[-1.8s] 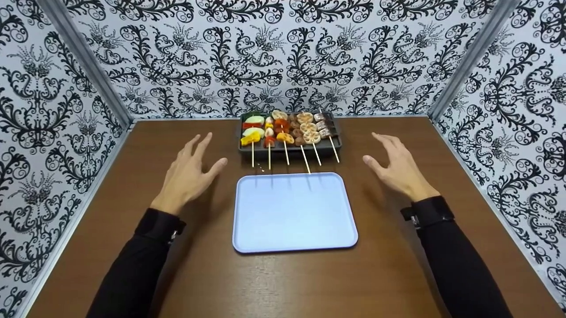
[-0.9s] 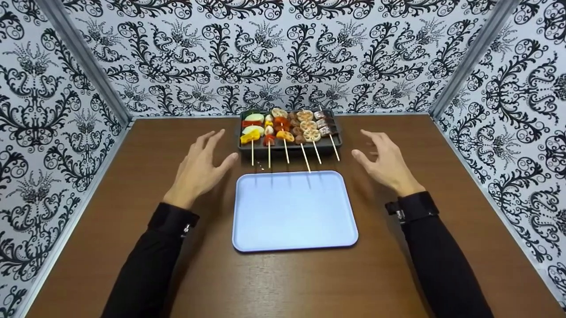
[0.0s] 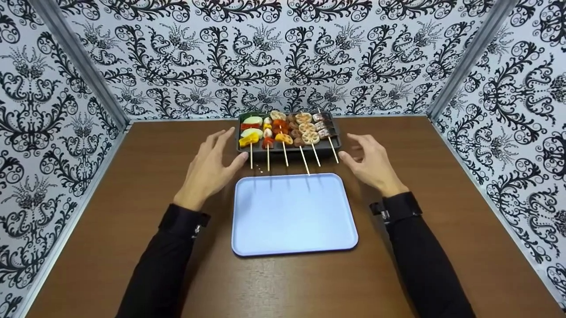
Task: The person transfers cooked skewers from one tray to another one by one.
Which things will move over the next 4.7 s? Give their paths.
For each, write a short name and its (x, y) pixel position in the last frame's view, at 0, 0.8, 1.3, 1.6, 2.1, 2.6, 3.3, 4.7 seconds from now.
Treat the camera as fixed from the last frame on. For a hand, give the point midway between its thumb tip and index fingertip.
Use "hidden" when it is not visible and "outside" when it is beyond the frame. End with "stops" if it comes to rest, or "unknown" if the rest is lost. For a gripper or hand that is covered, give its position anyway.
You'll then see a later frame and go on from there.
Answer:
left hand: (241, 144) (254, 150) (261, 153) (264, 156) (275, 162) (281, 168) (292, 177) (292, 183)
right hand: (346, 146) (340, 146) (336, 148) (334, 148) (333, 148) (334, 148) (336, 150) (334, 157)

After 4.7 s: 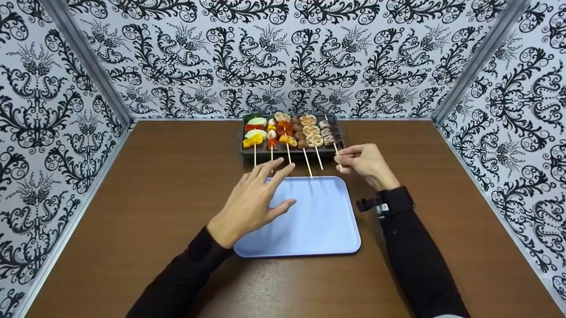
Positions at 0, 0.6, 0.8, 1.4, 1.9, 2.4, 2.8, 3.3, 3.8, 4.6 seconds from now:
fish skewer: (328, 138) (328, 138) (328, 138) (331, 143) (337, 148) (344, 155) (348, 162) (347, 173) (342, 184) (341, 195)
left hand: (296, 185) (283, 182) (278, 181) (263, 183) (255, 186) (250, 187) (246, 190) (243, 195) (242, 200) (240, 199)
right hand: (338, 160) (338, 162) (338, 164) (340, 172) (346, 180) (353, 188) (355, 197) (355, 209) (350, 220) (351, 233)

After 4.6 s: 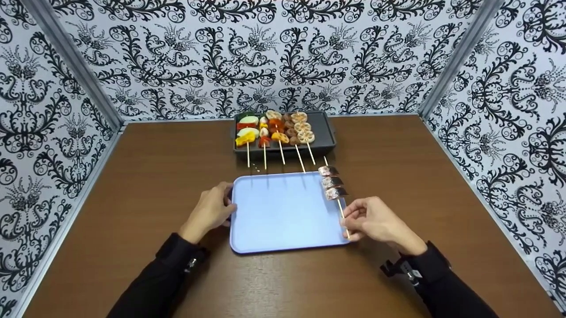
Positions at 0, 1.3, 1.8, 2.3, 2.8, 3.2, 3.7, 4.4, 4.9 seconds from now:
fish skewer: (333, 188) (333, 203) stops
right hand: (345, 225) (341, 238) (341, 238) (344, 235) (350, 216) (351, 189) (342, 168) (328, 150) (316, 148)

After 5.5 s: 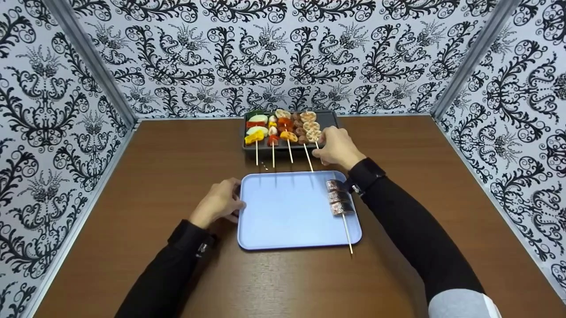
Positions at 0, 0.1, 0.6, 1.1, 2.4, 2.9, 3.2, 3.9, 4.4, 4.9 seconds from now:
lotus root skewer: (312, 131) (312, 130) (313, 131) (314, 131) (322, 129) (324, 136) (326, 141) (329, 152) (329, 160) (328, 171)
right hand: (320, 151) (321, 152) (321, 155) (325, 153) (330, 157) (334, 166) (336, 173) (339, 184) (342, 192) (342, 203)

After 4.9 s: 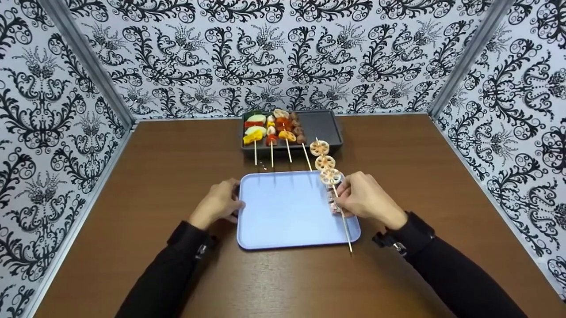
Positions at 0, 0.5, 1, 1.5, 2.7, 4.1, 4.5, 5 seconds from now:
lotus root skewer: (327, 170) (327, 177) (325, 183) (323, 191) (320, 204) stops
right hand: (341, 202) (340, 210) (339, 217) (338, 224) (329, 237) (330, 211) (329, 201) (327, 186)

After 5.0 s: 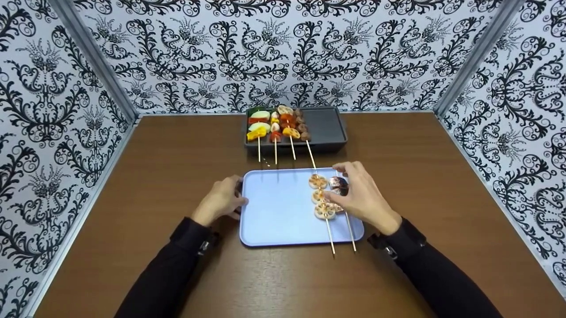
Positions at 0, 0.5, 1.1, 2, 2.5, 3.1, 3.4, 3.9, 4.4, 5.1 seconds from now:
right hand: (331, 184) (323, 168) (315, 157) (310, 151) (311, 152) (312, 152) (313, 153) (312, 156) (313, 160) (318, 166)

